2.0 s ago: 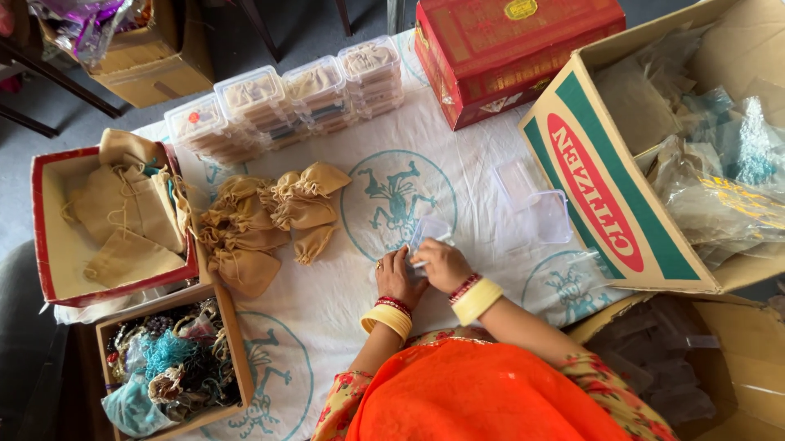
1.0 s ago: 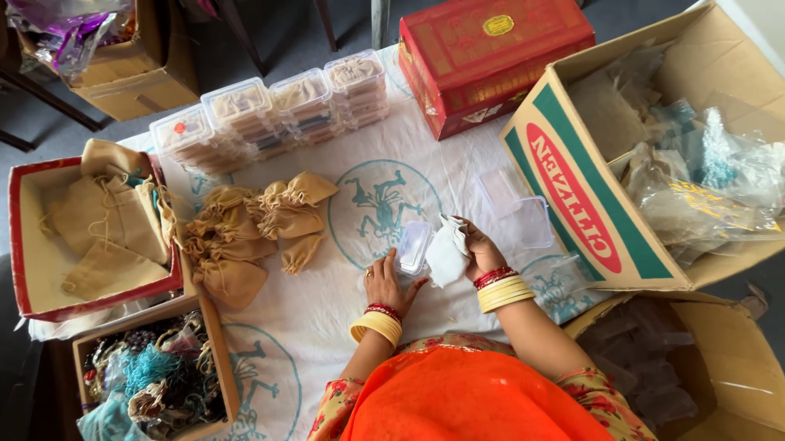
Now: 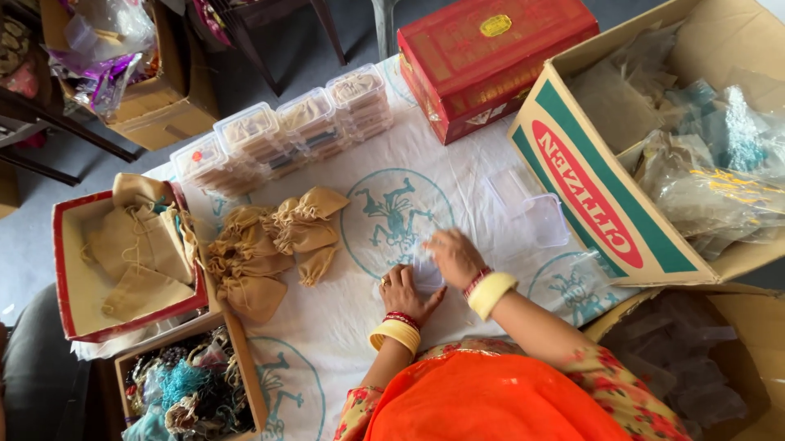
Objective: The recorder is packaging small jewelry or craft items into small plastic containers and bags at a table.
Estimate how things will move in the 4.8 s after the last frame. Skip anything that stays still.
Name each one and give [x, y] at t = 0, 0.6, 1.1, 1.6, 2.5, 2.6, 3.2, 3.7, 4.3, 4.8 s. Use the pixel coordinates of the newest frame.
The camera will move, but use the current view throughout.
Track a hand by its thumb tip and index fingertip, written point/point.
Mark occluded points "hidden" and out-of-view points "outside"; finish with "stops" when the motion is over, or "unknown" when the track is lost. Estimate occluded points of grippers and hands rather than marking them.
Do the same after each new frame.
clear plastic hinged container: [423, 272] [421, 267] [418, 270] [427, 262] [434, 265] [434, 261] [413, 251] [398, 246] [397, 245] [405, 245]
white wiping cloth: [427, 251] [421, 249] [414, 251] [467, 246] [448, 235] [456, 241] [426, 224] [420, 270] [429, 252] [433, 244]
left hand: [442, 289]/[409, 267] [441, 286]/[404, 264] [438, 290]/[404, 268] [424, 285]/[408, 261] [433, 283]/[418, 268] [429, 280]/[415, 266] [405, 259]/[398, 262] [387, 256]/[386, 261] [408, 248]/[407, 246] [416, 259]/[379, 236]
right hand: [432, 262]/[419, 251] [426, 254]/[418, 242] [424, 259]/[414, 251] [467, 261]/[466, 249] [448, 236]/[451, 227] [456, 239]/[454, 239] [433, 233]/[433, 222] [421, 270]/[427, 262] [433, 256]/[436, 248] [443, 251]/[443, 242]

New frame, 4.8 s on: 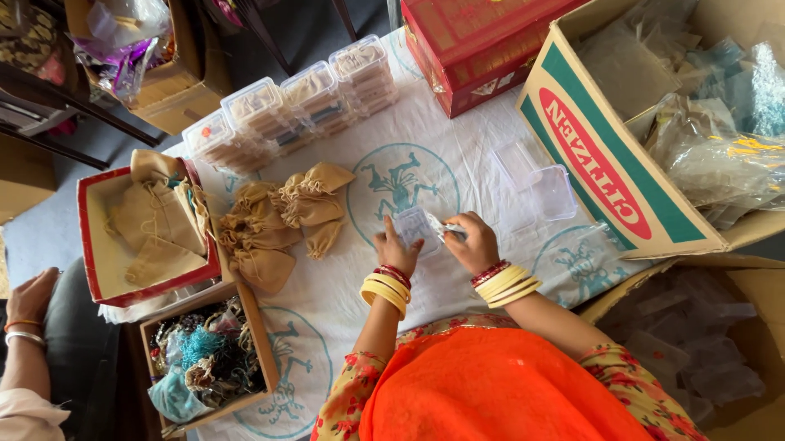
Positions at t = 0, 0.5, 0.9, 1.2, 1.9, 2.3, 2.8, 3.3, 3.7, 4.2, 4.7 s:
clear plastic hinged container: [413, 228] [415, 232] [412, 238] [422, 239] [426, 247] stops
white wiping cloth: [440, 227] [420, 246] [403, 221] [430, 256] [421, 224] [438, 252] [437, 259] [446, 265] [439, 261] [427, 260] [428, 250]
left hand: [424, 243]/[388, 219] [437, 265]/[395, 227] [439, 269]/[399, 230] [439, 272]/[400, 231] [443, 275]/[405, 235] stops
right hand: [450, 234]/[450, 226] [428, 245]/[417, 244] [418, 226]/[409, 224] [439, 260]/[430, 257] [436, 232]/[425, 226] [452, 255]/[440, 252] [449, 262]/[435, 256] [460, 264]/[446, 260] [453, 263]/[440, 256] [438, 261]/[425, 254] [444, 249]/[429, 246]

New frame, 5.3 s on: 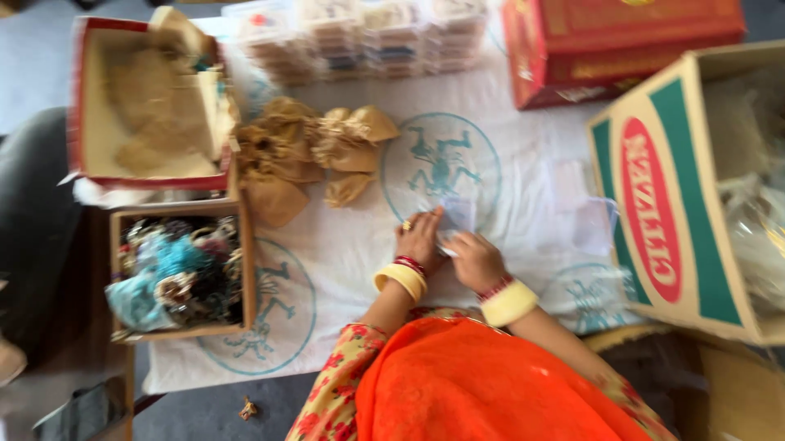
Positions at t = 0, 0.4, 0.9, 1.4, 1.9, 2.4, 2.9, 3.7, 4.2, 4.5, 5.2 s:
clear plastic hinged container: [456, 220] [442, 225] [441, 223] [454, 216] [453, 205] [451, 206] [452, 207] [473, 179] [481, 193] [484, 224] [474, 191]
white wiping cloth: [448, 247] [445, 215] [445, 211] [499, 261] [502, 261] [489, 262] [483, 232] [494, 245] [514, 210] [520, 203] [491, 280]
left hand: [446, 254]/[437, 207] [453, 252]/[434, 205] [452, 251]/[434, 205] [462, 259]/[440, 204] [467, 239]/[464, 211] [453, 227]/[448, 208] [419, 224]/[424, 186] [456, 215]/[454, 170] [465, 225]/[449, 167] [508, 270]/[491, 208] [477, 221]/[465, 186]
right hand: [458, 248]/[446, 238] [458, 222]/[447, 214] [459, 219]/[447, 211] [496, 261]/[491, 253] [485, 265]/[480, 241] [480, 267]/[469, 238] [483, 239]/[478, 225] [458, 237]/[459, 225] [476, 231]/[471, 214] [493, 212]/[502, 191] [479, 268]/[471, 259]

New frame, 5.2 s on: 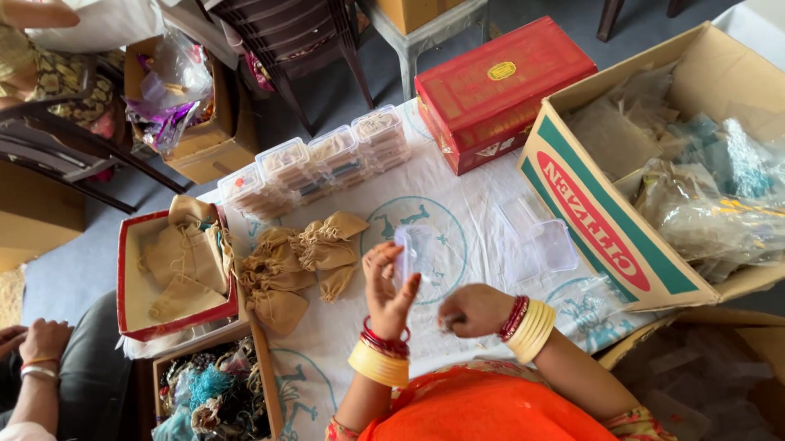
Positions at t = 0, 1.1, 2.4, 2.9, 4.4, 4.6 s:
clear plastic hinged container: [413, 254] [442, 259] [460, 312] [473, 335] stops
white wiping cloth: [449, 323] [493, 333] [563, 317] stops
beige drawstring pouch: [343, 225] [343, 225] [336, 237] [419, 310] [464, 318] [464, 322]
left hand: [418, 276]/[402, 251] [464, 275]/[441, 244] [350, 239]/[346, 223] [439, 309]/[425, 285] [467, 352]/[464, 319] [473, 348]/[463, 325]
right hand: [453, 319]/[445, 313] [498, 341]/[495, 332] [456, 327]/[455, 310] [435, 314]/[430, 280] [486, 338]/[479, 330] [482, 337]/[476, 323]

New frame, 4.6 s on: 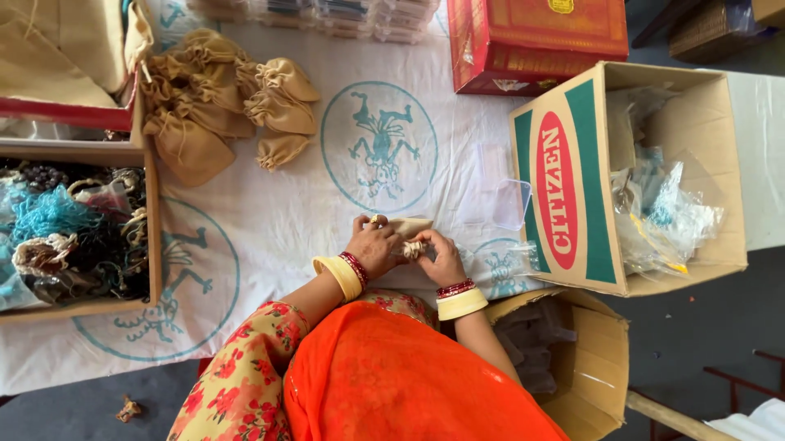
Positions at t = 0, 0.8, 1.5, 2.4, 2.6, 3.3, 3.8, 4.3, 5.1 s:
clear plastic hinged container: [402, 249] [402, 228] [404, 222] [408, 227] [405, 225] [393, 45] outside outside outside
beige drawstring pouch: [411, 235] [403, 228] [387, 220] [404, 228] [402, 227] [391, 46] outside outside outside
left hand: [405, 260]/[402, 236] [401, 233]/[386, 196] [387, 236]/[400, 219] [390, 247]/[392, 227] [378, 223]/[371, 198] [346, 204]/[341, 193] [349, 206]/[343, 195] [348, 200]/[343, 189] [346, 194]/[339, 185]
right hand: [417, 253]/[418, 239] [416, 229]/[415, 215] [425, 245]/[430, 217] [417, 248]/[420, 230] [414, 252]/[423, 215] [407, 78]/[417, 21] outside [377, 45]/[375, 19] [489, 252]/[503, 228]

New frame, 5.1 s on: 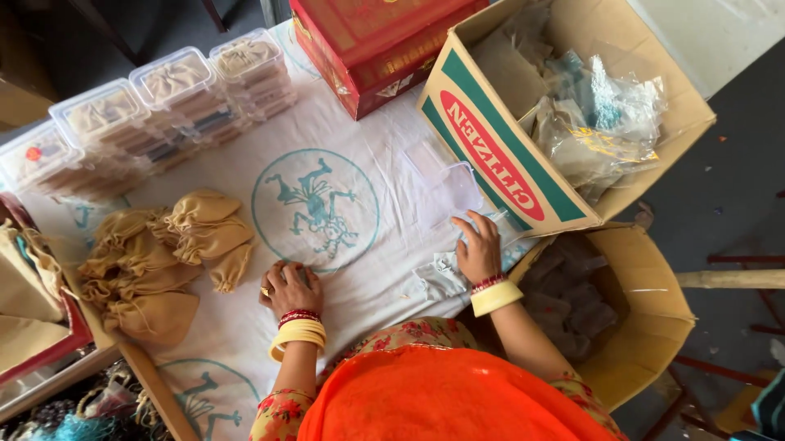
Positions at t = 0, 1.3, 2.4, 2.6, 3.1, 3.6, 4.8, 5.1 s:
white wiping cloth: [442, 276] [412, 261] [363, 260] [358, 272] [361, 276] [359, 270] [369, 268] [358, 271]
clear plastic hinged container: [451, 195] [368, 240] [354, 249] [350, 247] [356, 242] stops
left hand: [308, 271]/[299, 267] [372, 275]/[371, 265] [370, 286]/[346, 257] [368, 282]/[342, 253] stops
right hand: [460, 243]/[458, 216] [420, 245]/[415, 237] [369, 266]/[363, 247] [362, 274]/[351, 260] [367, 274]/[354, 273] [367, 269]/[350, 263] [378, 266]/[365, 263] [368, 265]/[353, 258]

